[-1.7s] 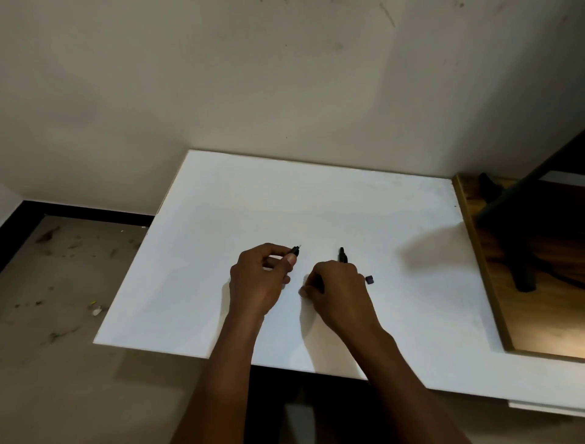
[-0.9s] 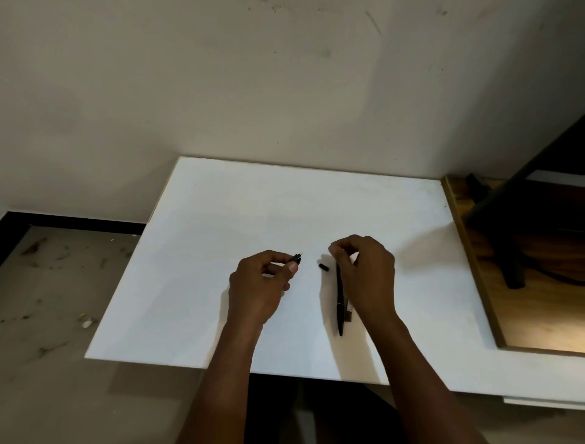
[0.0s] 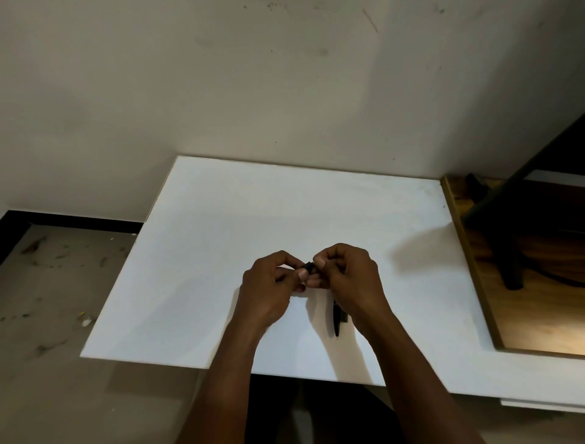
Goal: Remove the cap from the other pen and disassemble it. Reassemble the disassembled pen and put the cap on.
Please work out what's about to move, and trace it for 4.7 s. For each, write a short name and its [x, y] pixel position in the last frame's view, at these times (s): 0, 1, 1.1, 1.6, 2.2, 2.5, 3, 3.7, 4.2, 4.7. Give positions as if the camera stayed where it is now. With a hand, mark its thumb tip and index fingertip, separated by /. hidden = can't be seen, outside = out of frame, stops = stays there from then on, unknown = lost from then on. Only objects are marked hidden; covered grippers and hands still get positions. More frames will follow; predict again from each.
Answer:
black mechanical pencil: [305, 269] [285, 260] [285, 259] [288, 261] [304, 258] [308, 259] [314, 259] [300, 265] [283, 252] [279, 251]
clear lead refill case: [345, 317] [345, 317] [345, 317] [345, 317] [354, 303] [361, 306] [376, 327] [347, 257] [335, 253] [330, 250]
left hand: [303, 270]/[303, 272] [284, 260]/[284, 262] [284, 260]/[284, 262] [288, 261]/[289, 264] [303, 259]/[303, 262] [305, 261]/[307, 264] [313, 263]/[316, 260] [328, 260]/[327, 267] [313, 243]/[311, 243] [306, 242]/[305, 241]
right hand: [327, 262]/[319, 266] [316, 270]/[308, 270] [317, 271]/[308, 270] [354, 250]/[347, 246] [348, 283]/[352, 279] [349, 284]/[356, 288] [350, 299]/[357, 288] [350, 251]/[350, 241] [342, 259]/[335, 255] [340, 258]/[337, 252]

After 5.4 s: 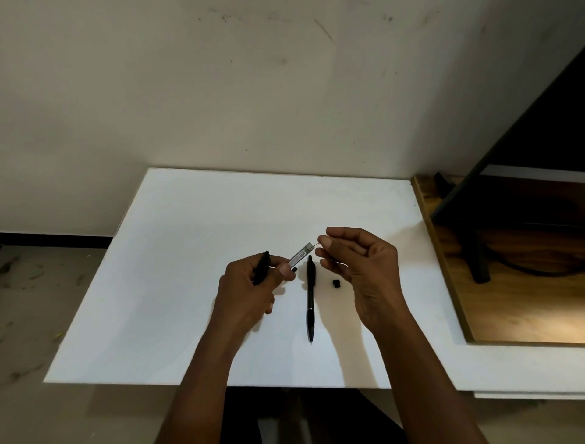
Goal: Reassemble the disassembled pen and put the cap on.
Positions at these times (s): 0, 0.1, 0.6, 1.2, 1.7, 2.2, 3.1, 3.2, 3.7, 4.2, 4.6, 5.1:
black mechanical pencil: [261, 271] [262, 272] [266, 274] [272, 273] [269, 271] [277, 265] [286, 271] [286, 270] [288, 265] [253, 257] [256, 256] [275, 263]
tiny white pencil eraser: [284, 279] [284, 279] [284, 279] [284, 279] [284, 279] [284, 279] [284, 279] [284, 279] [284, 279] [284, 279] [285, 268] [286, 252]
clear lead refill case: [298, 257] [298, 257] [297, 257] [335, 302] [324, 306] [318, 313] stops
thin pencil lead: [316, 244] [319, 243] hidden hidden hidden [322, 261] [308, 251] [306, 251] hidden hidden hidden hidden
left hand: [285, 262]/[290, 267] [286, 263]/[290, 266] [291, 264]/[291, 270] [297, 268]/[297, 265] [291, 268]/[294, 262] [292, 262]/[299, 257] [298, 271]/[307, 258] [298, 271]/[306, 258] [298, 266]/[296, 262] [260, 258]/[257, 257] [262, 257]/[259, 256] [280, 267]/[278, 258]
right hand: [325, 243]/[327, 234] [329, 240]/[332, 230] [318, 257]/[313, 250] [345, 289]/[342, 288] [329, 292]/[333, 293] [335, 240]/[338, 232] [326, 236]/[327, 227] [325, 236]/[325, 229] [297, 248]/[299, 248] [295, 272]/[286, 268] [297, 272]/[283, 271] [297, 252]/[291, 252]

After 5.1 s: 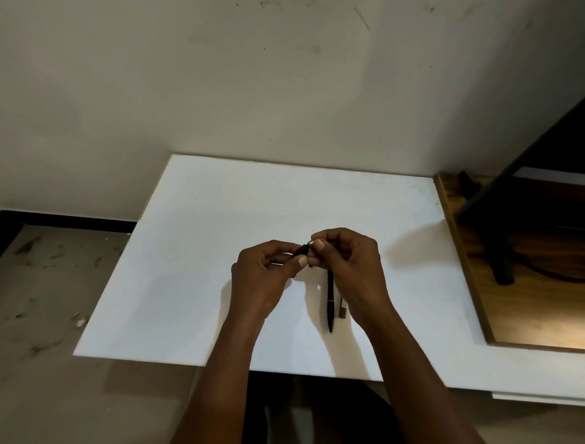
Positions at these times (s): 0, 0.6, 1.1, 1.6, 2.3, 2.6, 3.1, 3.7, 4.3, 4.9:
black mechanical pencil: [299, 253] [302, 253] [302, 256] [302, 253] [289, 247] [289, 248] [303, 250] [305, 249] [303, 249] [360, 249]
black pencil end cap: [312, 263] [312, 263] [312, 263] [312, 263] [309, 263] [317, 232] [315, 239] [314, 242] hidden hidden
tiny white pencil eraser: [311, 243] [313, 244] [312, 245] [310, 247] [296, 239] [297, 240] hidden hidden hidden hidden
left hand: [304, 257]/[302, 248] [308, 258]/[305, 248] [309, 259]/[307, 252] [305, 256]/[302, 249] [293, 249]/[291, 245] [294, 250]/[292, 246] [306, 253]/[303, 246] [307, 254]/[304, 247] [306, 252]/[303, 243] [284, 240]/[296, 258]
right hand: [321, 243]/[315, 242] [322, 245]/[316, 244] [321, 248]/[316, 250] [328, 241]/[327, 229] [326, 263]/[312, 263] [324, 238]/[318, 229] [321, 234]/[322, 232] [319, 235]/[315, 237] [315, 238]/[308, 241] [401, 213]/[381, 218]

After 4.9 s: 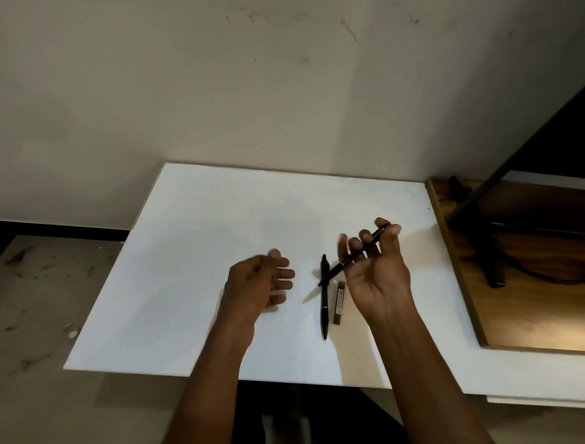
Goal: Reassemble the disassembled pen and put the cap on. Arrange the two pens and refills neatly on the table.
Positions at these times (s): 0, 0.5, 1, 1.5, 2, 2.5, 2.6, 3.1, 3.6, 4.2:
black mechanical pencil: [353, 255] [370, 266] [369, 265] [371, 265] [371, 265] [336, 270] [320, 275] [304, 289] [307, 290] [311, 294]
left hand: [277, 248]/[290, 266] [323, 281]/[329, 273] [323, 282]/[329, 270] [325, 279]/[332, 269] [324, 281]/[331, 271] [277, 257]/[283, 266] [290, 259]/[294, 268] [306, 296]/[297, 276] [318, 293]/[306, 280] [321, 293]/[307, 282]
right hand: [392, 219]/[372, 224] [400, 237]/[402, 258] [401, 233]/[399, 252] [404, 234]/[401, 252] [402, 232]/[399, 252] [328, 250]/[327, 244] [314, 253]/[318, 250] [296, 266]/[306, 279] [357, 276]/[359, 281] [356, 278]/[357, 275]

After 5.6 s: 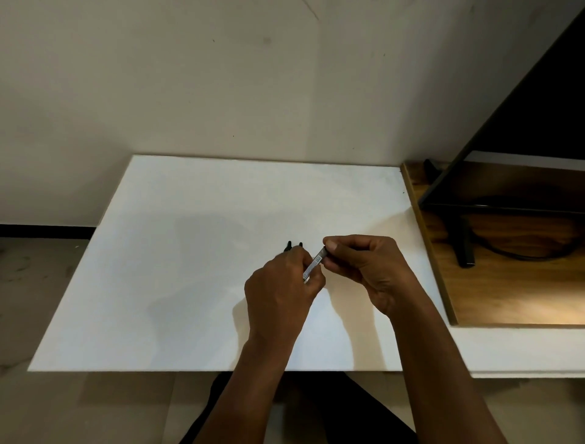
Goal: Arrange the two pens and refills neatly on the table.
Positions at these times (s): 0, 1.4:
clear lead refill case: [314, 264] [320, 281]
black square refill case cap: [326, 249] [320, 260]
left hand: [316, 264]/[307, 269] [282, 267]/[277, 270]
right hand: [330, 248]/[326, 245] [327, 261]/[324, 258]

